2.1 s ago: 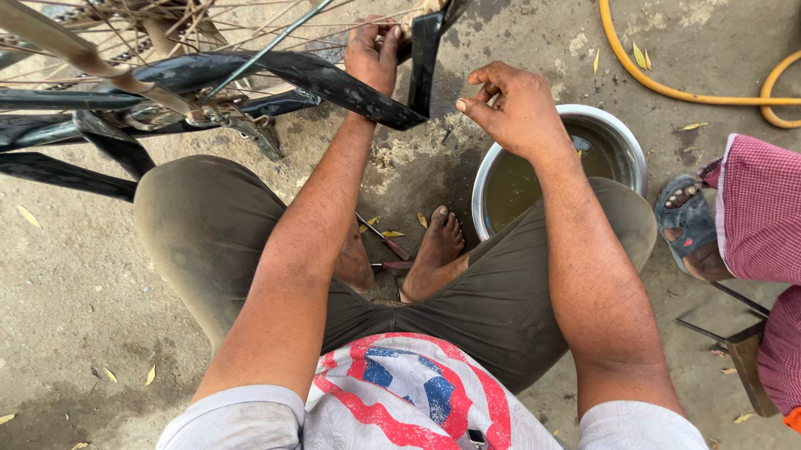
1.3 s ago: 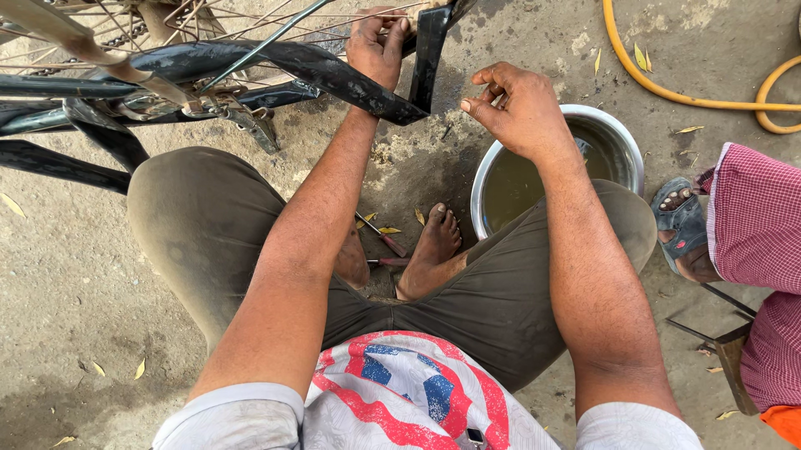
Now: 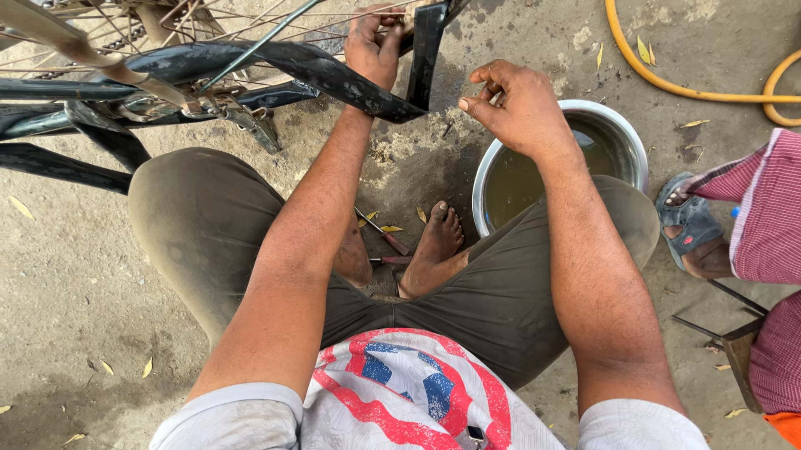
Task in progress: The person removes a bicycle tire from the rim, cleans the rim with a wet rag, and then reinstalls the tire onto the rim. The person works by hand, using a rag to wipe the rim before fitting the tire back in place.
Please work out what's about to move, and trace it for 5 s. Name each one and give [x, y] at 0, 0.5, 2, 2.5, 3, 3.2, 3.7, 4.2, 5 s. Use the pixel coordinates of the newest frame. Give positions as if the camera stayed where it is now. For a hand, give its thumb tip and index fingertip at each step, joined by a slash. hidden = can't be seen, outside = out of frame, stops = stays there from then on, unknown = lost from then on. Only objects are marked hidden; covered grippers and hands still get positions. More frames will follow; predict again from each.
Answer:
black rubber inner tube: [278, 56] [278, 56] [278, 56] [278, 56] [278, 56] [278, 56] [278, 56] [278, 56] [293, 46]
spoked bicycle wheel with black tire: [194, 25] [194, 25] [194, 25] [194, 25] [194, 25] [194, 25] [194, 25] [194, 25] [192, 6]
left hand: [401, 12]/[402, 4] outside/[402, 2] [402, 2]/outside [400, 6]/outside [404, 7]/outside [400, 14]/outside [395, 14]/outside [407, 16]/[400, 6] [390, 23]/outside
right hand: [465, 105]/[476, 80] [466, 104]/[477, 80] [467, 106]/[477, 82] [468, 104]/[477, 80] [468, 105]/[479, 79] [468, 106]/[480, 81] [468, 107]/[478, 81] [465, 107]/[478, 84] [405, 17]/outside

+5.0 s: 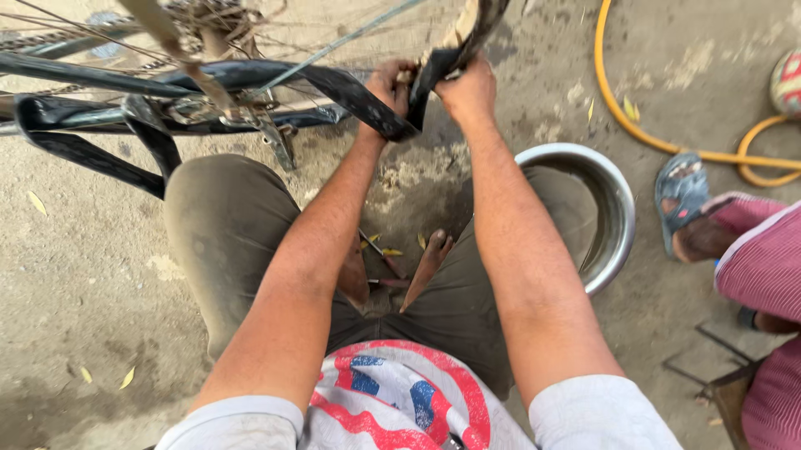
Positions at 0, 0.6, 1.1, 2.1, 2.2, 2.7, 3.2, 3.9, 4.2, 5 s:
black rubber inner tube: [319, 77] [336, 89] [333, 92] [325, 92] [325, 92] [334, 80] [322, 71] [327, 54] [337, 66] [396, 30]
spoked bicycle wheel with black tire: [238, 35] [262, 48] [256, 53] [249, 46] [248, 45] [238, 18] [243, 19] [256, 29] [275, 23] [301, 67]
left hand: [406, 66]/[423, 39] [440, 73]/[408, 21] [438, 71]/[419, 46] [429, 52]/[413, 25] [426, 51]/[411, 22] [427, 97]/[419, 70] [465, 141]/[460, 120] [444, 101]/[433, 111] [437, 131]/[432, 133] [433, 64]/[426, 57]
right hand: [420, 62]/[451, 36] [440, 66]/[457, 64] [443, 72]/[453, 67] [437, 77]/[451, 69] [438, 74]/[451, 67] [447, 76]/[456, 59] outside outside [461, 37]/[469, 35] [465, 51]/[454, 46]

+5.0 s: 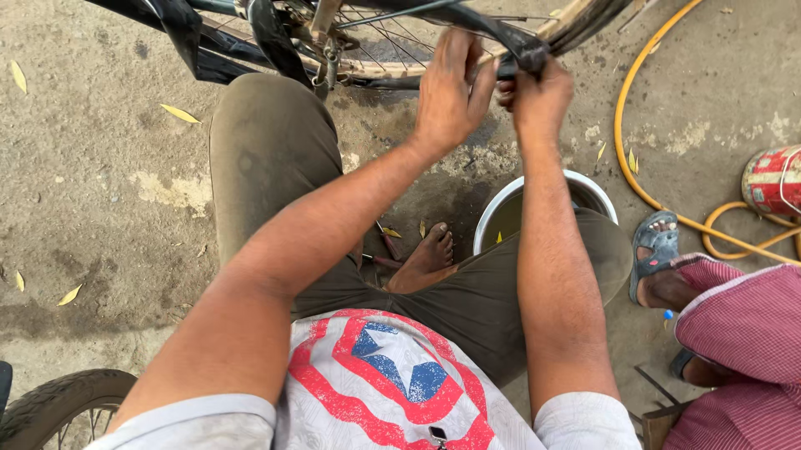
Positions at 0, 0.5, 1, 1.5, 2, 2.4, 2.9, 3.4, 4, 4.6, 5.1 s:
black rubber inner tube: [469, 20] [455, 12] [458, 21] [480, 26] [420, 23] [423, 34] [432, 24] [402, 8] [402, 8] outside outside
spoked bicycle wheel with black tire: [369, 25] [362, 21] [363, 29] [367, 38] [361, 29] [364, 31] [365, 32] outside outside outside outside
left hand: [492, 64]/[486, 55] [448, 117]/[451, 78] [453, 126]/[453, 86] [445, 134]/[454, 87] [392, 117]/[390, 85] [417, 117]/[424, 87] [452, 122]/[468, 66] [450, 125]/[464, 93] [264, 104]/[264, 104] outside unknown
right hand: [520, 61]/[512, 53] [482, 59]/[483, 65] [448, 86]/[449, 61] [461, 91]/[464, 87] [459, 111]/[462, 116] [454, 108]/[456, 115] [463, 111]/[461, 94] [562, 44]/[580, 59] [548, 18]/[566, 23] [512, 51]/[521, 70] [419, 36]/[385, 76]

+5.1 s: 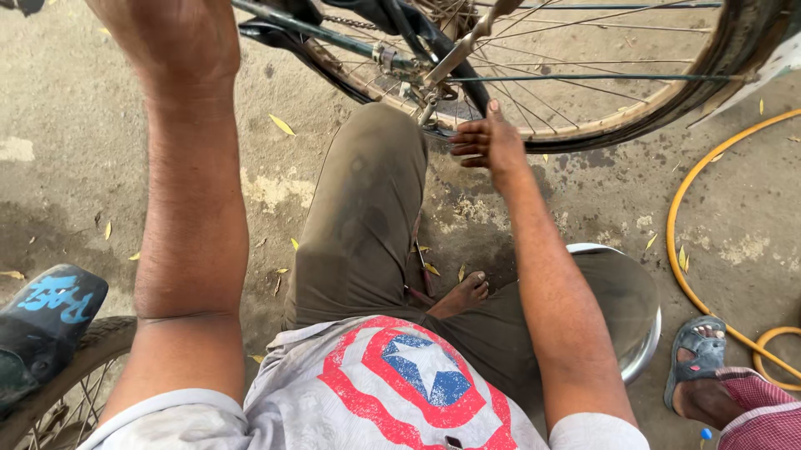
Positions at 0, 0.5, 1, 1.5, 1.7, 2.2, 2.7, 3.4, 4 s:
black rubber inner tube: [432, 44] [414, 43] [478, 73] [505, 77] [505, 87] [542, 112] [522, 111] [487, 112] [485, 98]
spoked bicycle wheel with black tire: [469, 40] [469, 40] [469, 40] [467, 50] [464, 53] [466, 100] [460, 98] [449, 95] [479, 51]
right hand: [500, 103]/[462, 130] [505, 88]/[482, 95] [548, 91]/[533, 97] [572, 141]/[573, 125] [554, 160]/[561, 142] [539, 163]/[536, 152] [533, 167]/[538, 161] [529, 171]/[539, 161] [532, 176]/[534, 157]

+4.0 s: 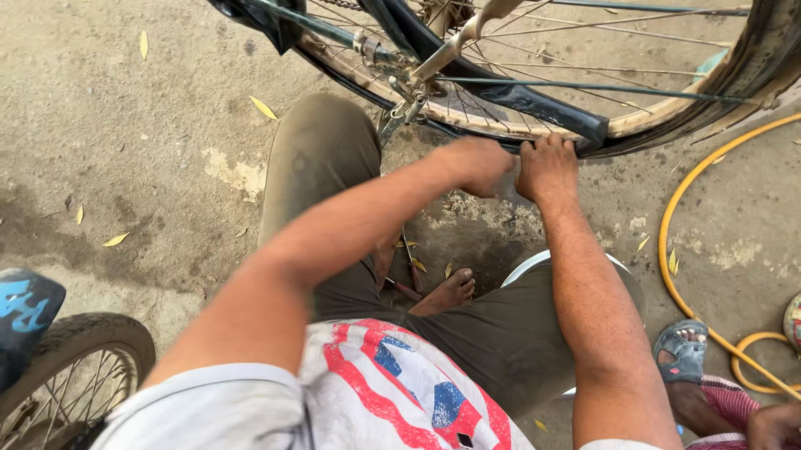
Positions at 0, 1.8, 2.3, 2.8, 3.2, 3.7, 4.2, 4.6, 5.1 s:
black rubber inner tube: [482, 85] [422, 39] [477, 66] [459, 73] [451, 73] [439, 76] [437, 77] [441, 77] [437, 83]
spoked bicycle wheel with black tire: [476, 37] [447, 25] [444, 71] [432, 17] [421, 20] [419, 11] [420, 12] [419, 12] [417, 18]
left hand: [486, 186]/[490, 176] outside [488, 209]/[500, 195] [507, 177]/[520, 145] [496, 171]/[503, 155] [457, 180]/[484, 144] [505, 190]/[520, 157] [438, 152]/[437, 127] [441, 168]/[438, 133]
right hand: [526, 172]/[529, 152] [543, 96]/[550, 103] [566, 145]/[566, 151] [527, 154]/[542, 122] [519, 174]/[534, 159] [513, 168]/[523, 170] [520, 166]/[533, 158] [526, 168]/[536, 160] [511, 175]/[537, 159]

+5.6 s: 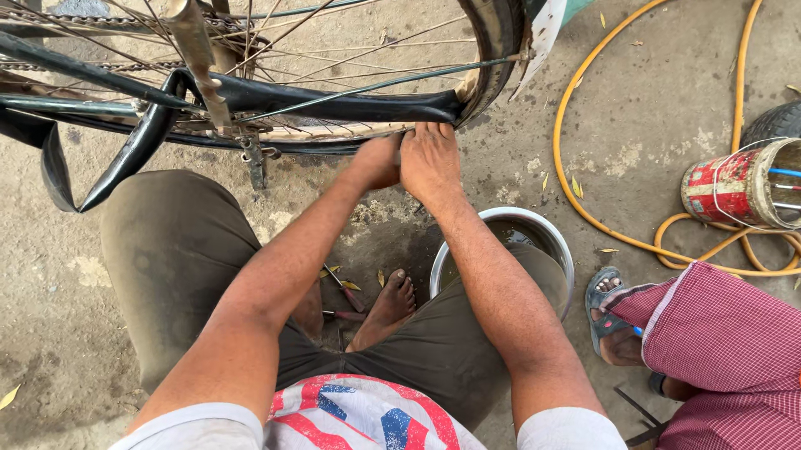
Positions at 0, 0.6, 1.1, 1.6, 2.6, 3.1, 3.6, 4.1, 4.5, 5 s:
black rubber inner tube: [294, 103] [294, 105] [261, 92] [274, 83] [273, 75] [295, 83] [287, 90] [279, 98] [281, 99] [272, 100]
spoked bicycle wheel with black tire: [238, 50] [243, 48] [247, 49] [236, 32] [237, 32] [268, 59] [246, 41] [229, 45] [222, 45] [222, 47]
left hand: [398, 173]/[390, 143] [410, 182]/[409, 136] [379, 186]/[355, 139] [229, 161]/[222, 139] [302, 193]/[302, 157] [346, 195]/[356, 178] [391, 186]/[386, 133] [371, 187]/[373, 149] [369, 182]/[379, 151] [350, 164]/[354, 146]
right hand: [411, 155]/[417, 141] [412, 154]/[413, 144] [344, 139]/[341, 131] [360, 88]/[342, 107] [401, 123]/[431, 84] [390, 135]/[411, 101] [407, 140]/[401, 130] [389, 144]/[392, 146] [391, 146]/[391, 136] [401, 148]/[405, 148]

